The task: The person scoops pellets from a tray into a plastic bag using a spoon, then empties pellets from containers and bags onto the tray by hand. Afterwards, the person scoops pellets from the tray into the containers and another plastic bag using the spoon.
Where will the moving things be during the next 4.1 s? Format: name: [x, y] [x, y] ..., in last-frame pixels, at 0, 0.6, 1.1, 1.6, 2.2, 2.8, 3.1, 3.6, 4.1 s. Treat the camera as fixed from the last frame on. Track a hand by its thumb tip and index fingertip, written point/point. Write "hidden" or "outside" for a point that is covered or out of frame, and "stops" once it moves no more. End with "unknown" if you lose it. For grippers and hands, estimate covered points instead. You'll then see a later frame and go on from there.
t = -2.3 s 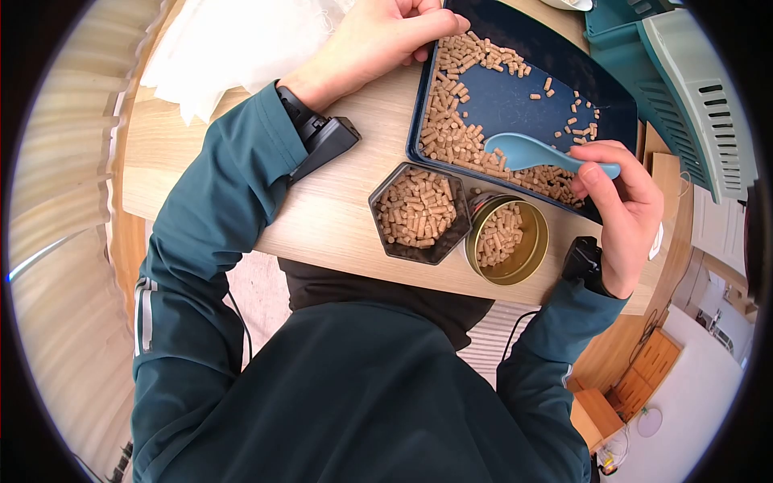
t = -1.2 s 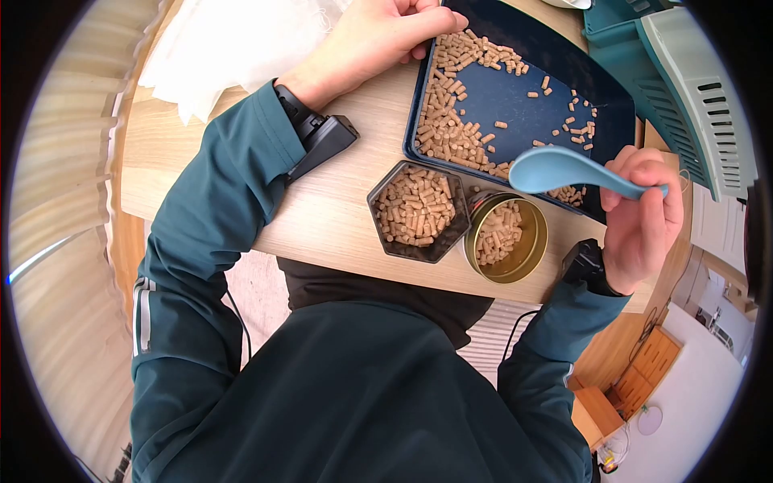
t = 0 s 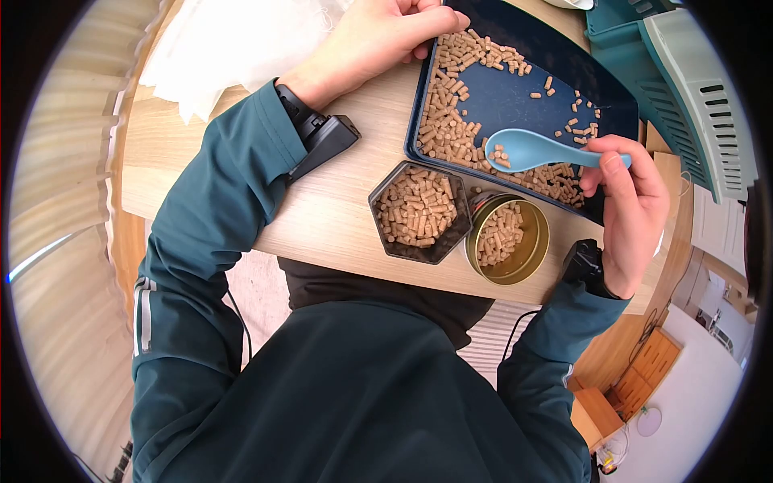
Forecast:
light blue plastic spoon: [541, 151] [565, 180] [525, 132] [546, 146] [571, 179] [551, 130] [530, 145] [516, 141] [528, 147]
right hand: [604, 156]/[591, 144] [650, 217]/[632, 189] [566, 186]/[567, 159] [618, 154]/[602, 140] [668, 199]/[640, 180] [606, 153]/[599, 140] [581, 177]/[579, 157] [566, 194]/[563, 162] [599, 168]/[586, 151]

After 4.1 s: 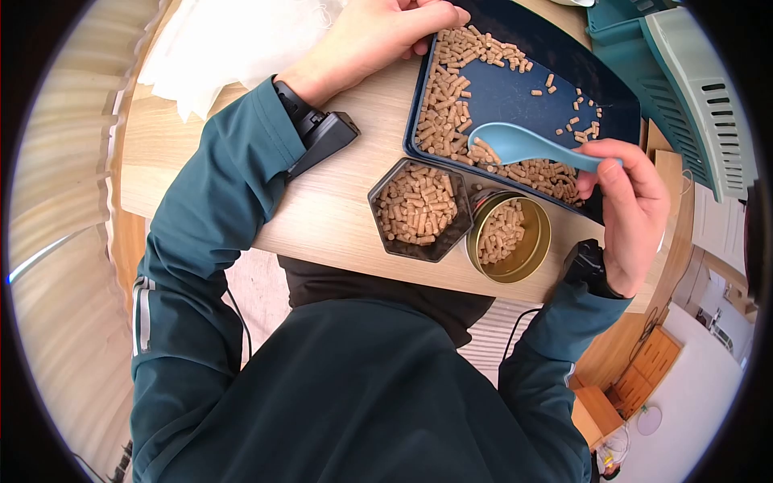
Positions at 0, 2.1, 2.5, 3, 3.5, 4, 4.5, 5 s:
light blue plastic spoon: [529, 144] [582, 170] [569, 169] [549, 127] [539, 149] [527, 139] [561, 150] [596, 179]
right hand: [601, 165]/[588, 149] [606, 141]/[600, 134] [617, 151]/[605, 146] [599, 156]/[592, 135] [581, 182]/[578, 152] [580, 171]/[570, 147] [638, 148]/[611, 137] [685, 218]/[661, 187]

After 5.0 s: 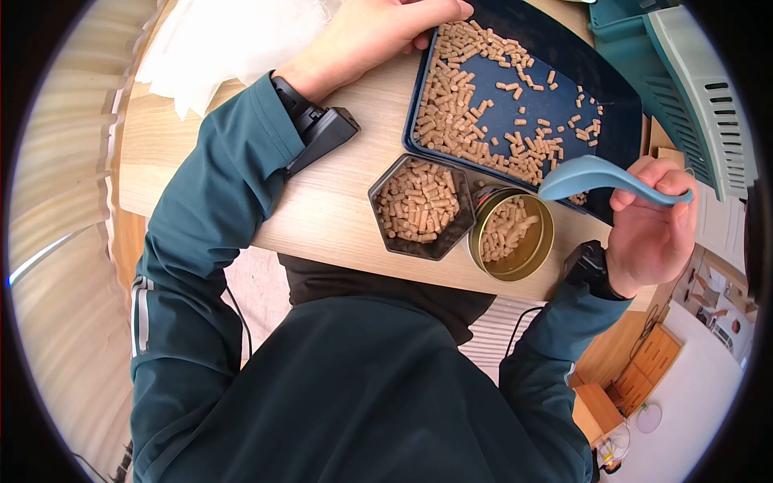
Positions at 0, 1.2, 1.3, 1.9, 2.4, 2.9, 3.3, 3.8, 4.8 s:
light blue plastic spoon: [600, 174] [577, 116] [580, 124] [601, 147] [588, 146] stops
round gold tin: [512, 232] [512, 232] [512, 232] [512, 232] [504, 236] [482, 263] [465, 270] stops
right hand: [688, 214]/[665, 182] [622, 135]/[622, 120] [628, 137]/[628, 124] [655, 197]/[652, 196] [532, 258]/[556, 219] [540, 228]/[532, 205] [500, 218]/[477, 183] [486, 208]/[474, 180] [393, 416]/[384, 395]

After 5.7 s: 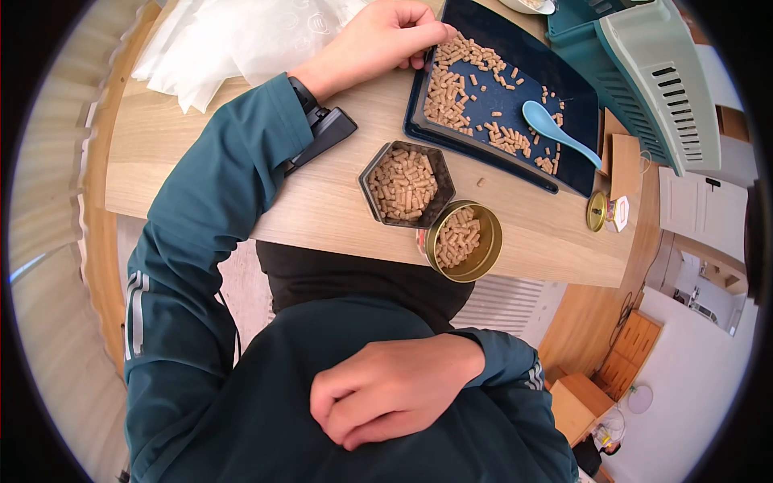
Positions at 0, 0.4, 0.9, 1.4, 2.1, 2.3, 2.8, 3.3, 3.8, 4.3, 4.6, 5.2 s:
right hand: [356, 443]/[353, 436] [352, 421]/[326, 403] [351, 430]/[344, 426] [350, 401]/[337, 395] [327, 400]/[328, 391] [342, 400]/[337, 390] [352, 409]/[350, 404] [378, 409]/[376, 406] [525, 282]/[524, 270] [492, 202]/[485, 182] [489, 198]/[489, 188] [499, 254]/[517, 236]

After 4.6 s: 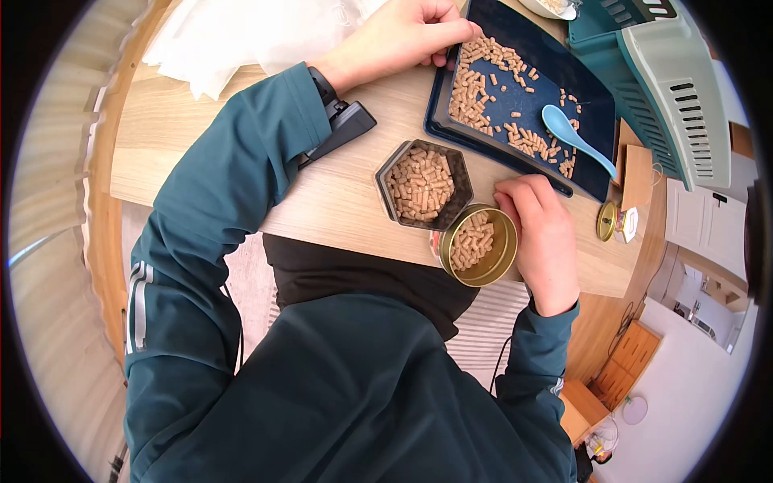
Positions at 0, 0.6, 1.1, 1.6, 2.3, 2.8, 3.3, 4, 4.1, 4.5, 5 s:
round gold tin: [476, 244] [476, 244] [476, 244] [517, 224] [536, 222] stops
left hand: [469, 29]/[452, 47] [474, 34]/[449, 43] [478, 41]/[447, 49] [472, 33]/[443, 32] [461, 30]/[437, 29] [483, 27]/[439, 31] [489, 20]/[441, 33] [483, 20]/[435, 27] [481, 18]/[436, 31] outside/[427, 13] outside
right hand: [506, 201]/[507, 191] [515, 259]/[536, 242] [379, 329]/[375, 272] [431, 292]/[454, 226] [450, 290]/[455, 261] [430, 278]/[440, 270] [438, 272]/[444, 272] [445, 297]/[453, 290] [446, 301]/[454, 292] [461, 313]/[465, 301] [468, 330]/[469, 319]

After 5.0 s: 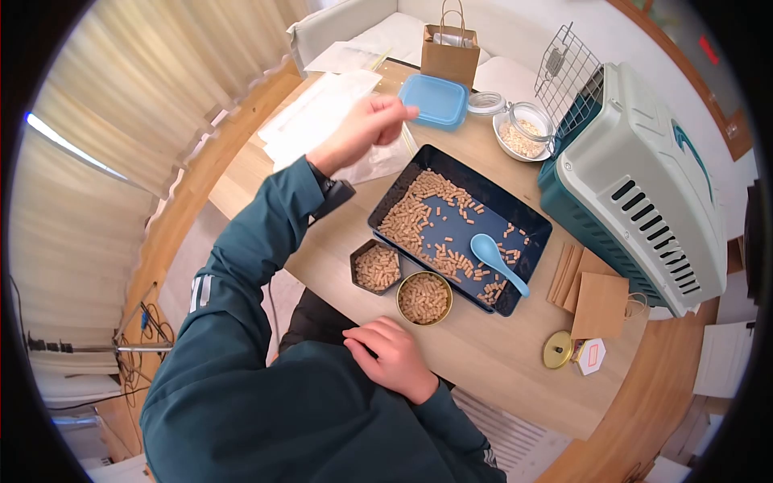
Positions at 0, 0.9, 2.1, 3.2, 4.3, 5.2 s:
light blue plastic spoon: [495, 260] [495, 260] [495, 260] [485, 234] [467, 198] [436, 202]
small clear plastic bag: [344, 57] [363, 63] [348, 202] [387, 181] [388, 200] [387, 199]
left hand: [410, 111]/[390, 125] [332, 72]/[330, 22] [340, 218]/[393, 144] [377, 190]/[388, 159] [388, 205]/[408, 168] [387, 208]/[411, 168]
right hand: [352, 342]/[353, 334] [330, 315]/[336, 309] [370, 237]/[380, 226] [488, 237]/[503, 243] [484, 203]/[484, 210] [437, 221]/[446, 215]

